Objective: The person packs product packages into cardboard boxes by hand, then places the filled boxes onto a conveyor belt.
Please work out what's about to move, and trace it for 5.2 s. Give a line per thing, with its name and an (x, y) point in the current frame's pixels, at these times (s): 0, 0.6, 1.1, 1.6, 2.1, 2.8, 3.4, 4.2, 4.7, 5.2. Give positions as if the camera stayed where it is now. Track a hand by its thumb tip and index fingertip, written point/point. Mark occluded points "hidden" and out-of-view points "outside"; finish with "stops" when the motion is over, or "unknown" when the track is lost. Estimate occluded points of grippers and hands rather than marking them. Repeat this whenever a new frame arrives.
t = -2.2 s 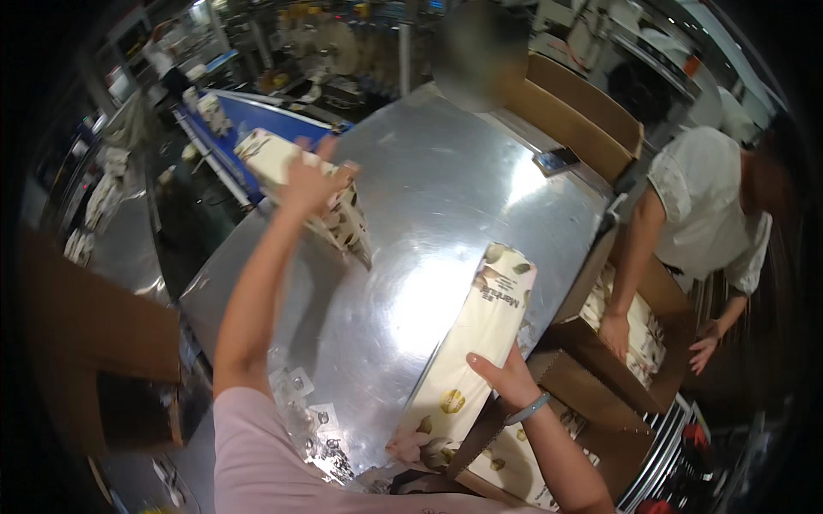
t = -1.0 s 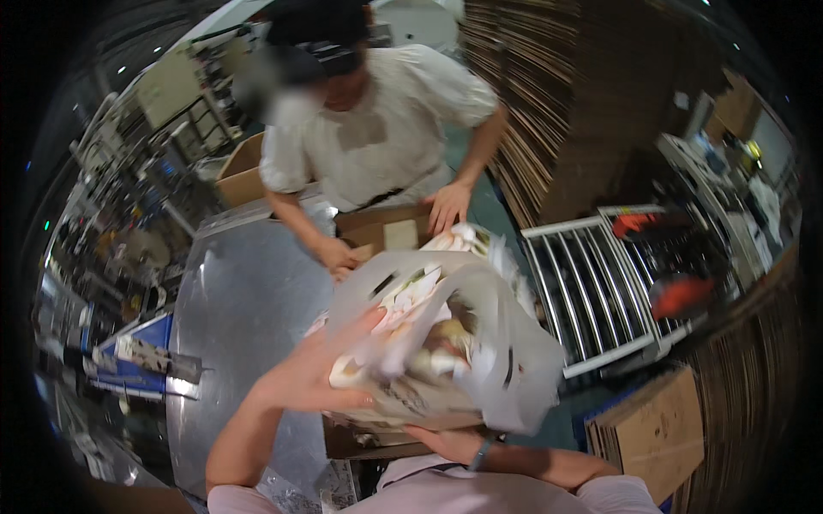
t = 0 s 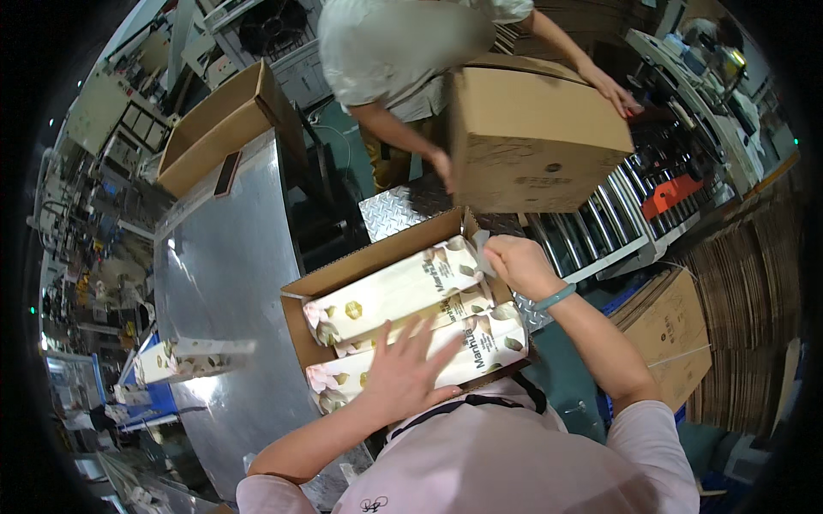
cream floral tissue pack: (392, 290) (387, 267) (206, 389) (234, 387) stops
brown cardboard box: (405, 321) (405, 321) (405, 321) (408, 333) (416, 327) (556, 192) (621, 137) (656, 143) (656, 143) hidden
brown cardboard box: (662, 337) (662, 337) (662, 337) (662, 337) (662, 337) (662, 337) (662, 337) (643, 329) (657, 335) (579, 305)
translucent plastic handle strip: (484, 252) (623, 267) hidden hidden hidden hidden hidden hidden hidden hidden
left hand: (455, 390)/(458, 336) (372, 306)/(376, 239) (197, 397)/(167, 372) (399, 378)/(377, 342) (378, 365)/(373, 343) (527, 214)/(500, 211) (555, 188)/(539, 180) (465, 308)/(456, 304) (460, 330)/(450, 323) (487, 296)/(418, 234)
right hand: (492, 254)/(494, 250) (631, 304)/(632, 304) (577, 306)/(577, 294) (486, 403)/(451, 352) (490, 288)/(492, 289) (594, 122)/(597, 120) (652, 166)/(653, 152) (609, 369)/(618, 375) (635, 397)/(646, 385) (708, 367)/(680, 337)

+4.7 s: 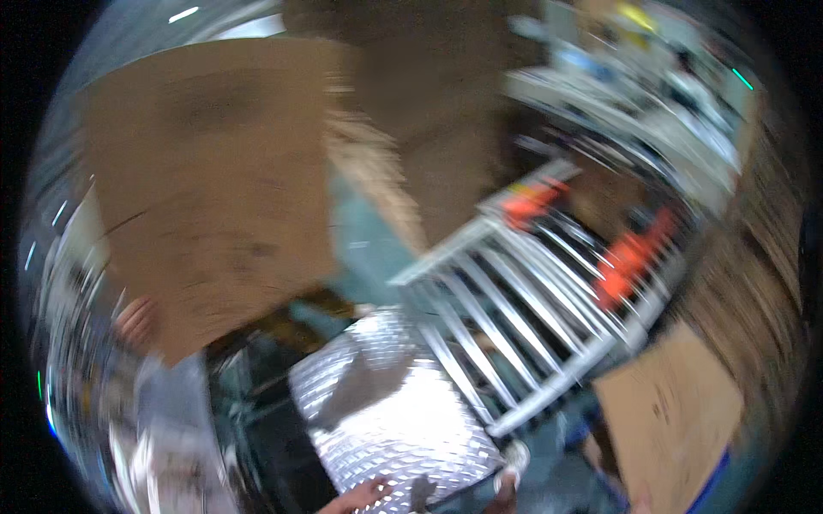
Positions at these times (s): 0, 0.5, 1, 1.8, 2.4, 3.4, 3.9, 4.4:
cream floral tissue pack: (192, 507) (192, 507) (192, 507) (192, 507) (192, 507) outside (139, 455) (401, 496)
brown cardboard box: (669, 418) (433, 506) (313, 487) (292, 462) (320, 461) (352, 443) (388, 464) (351, 447)
left hand: (385, 486)/(381, 476) (203, 503)/(164, 448) (191, 465)/(186, 454) (212, 459)/(207, 430) (197, 426)/(206, 416) outside/(156, 495) unknown

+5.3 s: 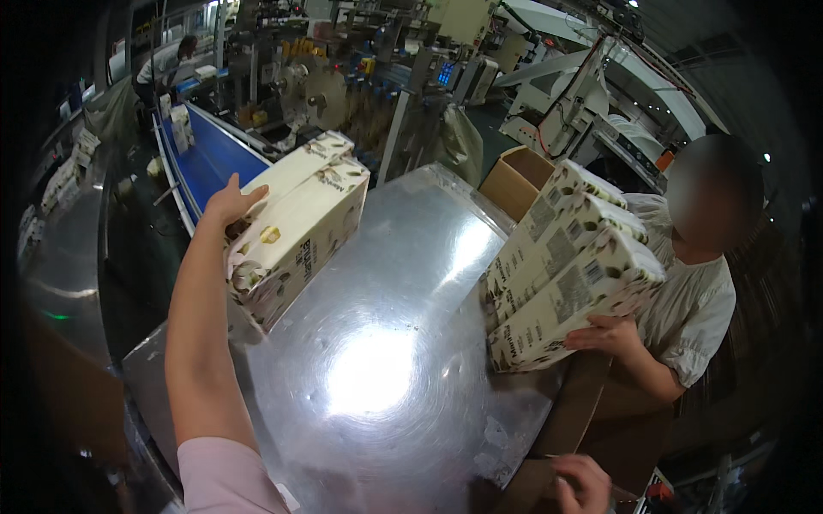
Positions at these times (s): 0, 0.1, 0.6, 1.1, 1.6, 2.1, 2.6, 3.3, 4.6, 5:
cream floral tissue pack: (283, 182) (266, 199) (333, 415) hidden outside outside outside hidden hidden hidden
cream floral tissue pack: (304, 238) (298, 251) (408, 418) outside outside outside outside hidden hidden hidden
cream floral tissue pack: (181, 128) (181, 128) (181, 128) (181, 128) (181, 128) (181, 128) (181, 128) (371, 321) (511, 499) hidden
cream floral tissue pack: hidden hidden hidden hidden hidden hidden (174, 176) (174, 176) (435, 450) (675, 439)
left hand: (262, 196)/(235, 176) (261, 215)/(252, 210) (317, 396)/(312, 370) outside outside (510, 510)/(528, 499) (487, 499)/(500, 493) (382, 299)/(363, 290) (403, 467)/(386, 423) outside/(542, 510)
right hand: (563, 478)/(560, 463) (454, 415)/(451, 381) (410, 418)/(409, 402) outside outside outside outside unknown

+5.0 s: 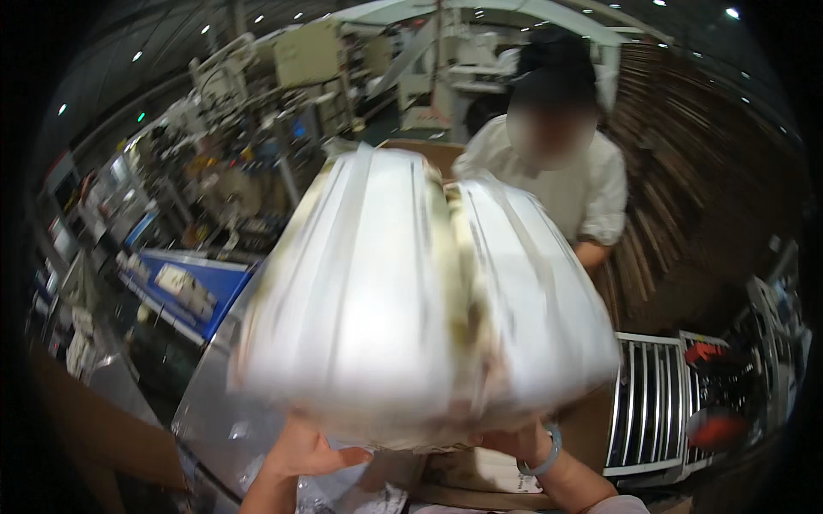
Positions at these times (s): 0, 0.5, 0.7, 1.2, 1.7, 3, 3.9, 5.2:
cream floral tissue pack: (534, 302) (529, 468) (511, 471) (482, 475) (497, 486) (492, 479) stops
cream floral tissue pack: (360, 289) (587, 414) (531, 430) (485, 449) (511, 447) (499, 444) stops
cream floral tissue pack: (186, 290) (186, 290) (186, 290) (186, 290) (308, 357) (504, 421) (507, 408) (507, 408)
left hand: (363, 462)/(343, 382) (541, 434)/(548, 384) (535, 434)/(525, 412) (375, 336)/(360, 315) (293, 334)/(283, 328) (454, 431)/(458, 411) (293, 418)/(292, 415) (305, 433)/(311, 428)
right hand: (474, 442)/(466, 406) (525, 480)/(509, 468) (514, 467)/(490, 472) (493, 480)/(502, 433) (495, 481)/(500, 437) (516, 439)/(523, 415) (493, 435)/(492, 423) (526, 427)/(529, 431)

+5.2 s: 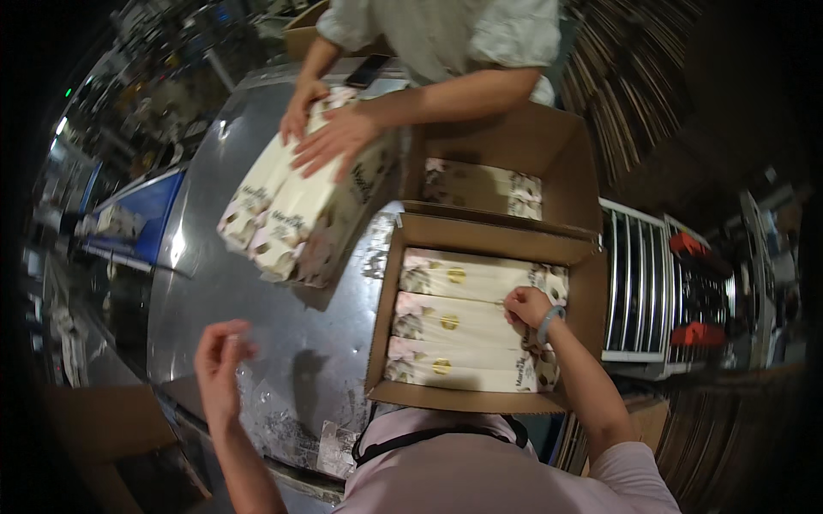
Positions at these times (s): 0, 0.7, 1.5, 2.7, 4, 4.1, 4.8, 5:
brown cardboard box: (482, 312) (482, 312) (492, 309) (694, 279) (723, 297) (723, 297) hidden hidden
brown cardboard box: (634, 447) (634, 447) (634, 447) (634, 447) (604, 447) (607, 448) (561, 349) (514, 318)
left hand: (241, 336)/(247, 328) (469, 293)/(475, 276) (486, 264)/(491, 223) (681, 257)/(672, 235) (509, 372)/(499, 364) (507, 376)/(496, 368) (562, 319)/(502, 244) (495, 237)/(421, 193)
right hand: (509, 302)/(513, 308) (622, 346)/(633, 330) (535, 329)/(547, 311) (708, 263)/(716, 255) (558, 459)/(567, 461) (559, 462)/(569, 464) (666, 454)/(658, 415) (587, 425)/(579, 382)

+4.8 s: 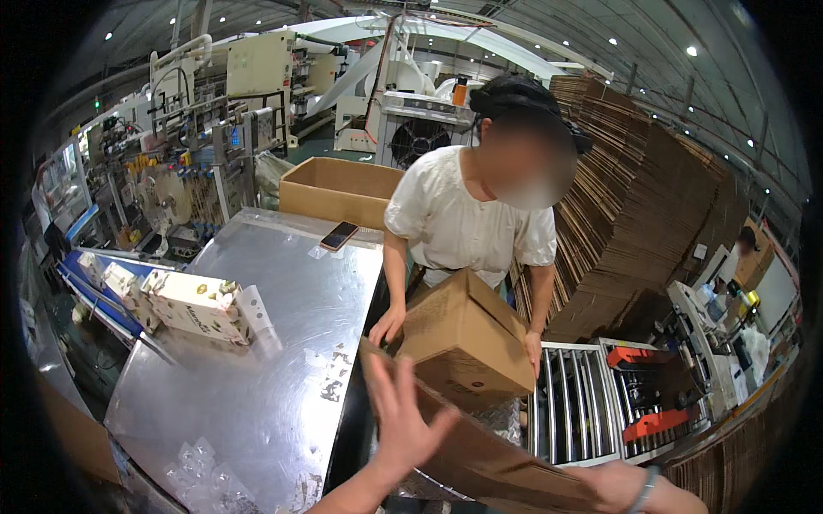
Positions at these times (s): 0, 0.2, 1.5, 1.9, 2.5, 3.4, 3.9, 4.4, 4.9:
cream floral tissue pack: (199, 306) (199, 306) (199, 306) (199, 306) (199, 306) (261, 350) (437, 414) (421, 473) hidden
cream floral tissue pack: (131, 296) (131, 296) (131, 296) (131, 296) (131, 296) (131, 296) (131, 296) (131, 296) (146, 331)
brown cardboard box: (476, 450) (429, 427) (426, 419) (461, 431) (427, 426) (420, 414) (417, 417) (428, 428) (354, 367)
left hand: (450, 409)/(403, 362) (403, 363)/(355, 333) (393, 430)/(401, 400) (359, 390)/(344, 382) (512, 443)/(506, 414) (248, 372)/(234, 332) (394, 447)/(402, 403) (438, 463)/(443, 453) (155, 338)/(129, 318)
right hand: (588, 499)/(563, 471) (502, 495)/(487, 465) (482, 497)/(473, 460) (517, 421)/(520, 401) (535, 411)/(514, 415) (491, 419)/(509, 382) (496, 412)/(502, 380) (510, 410)/(514, 382) (262, 263)/(252, 248)

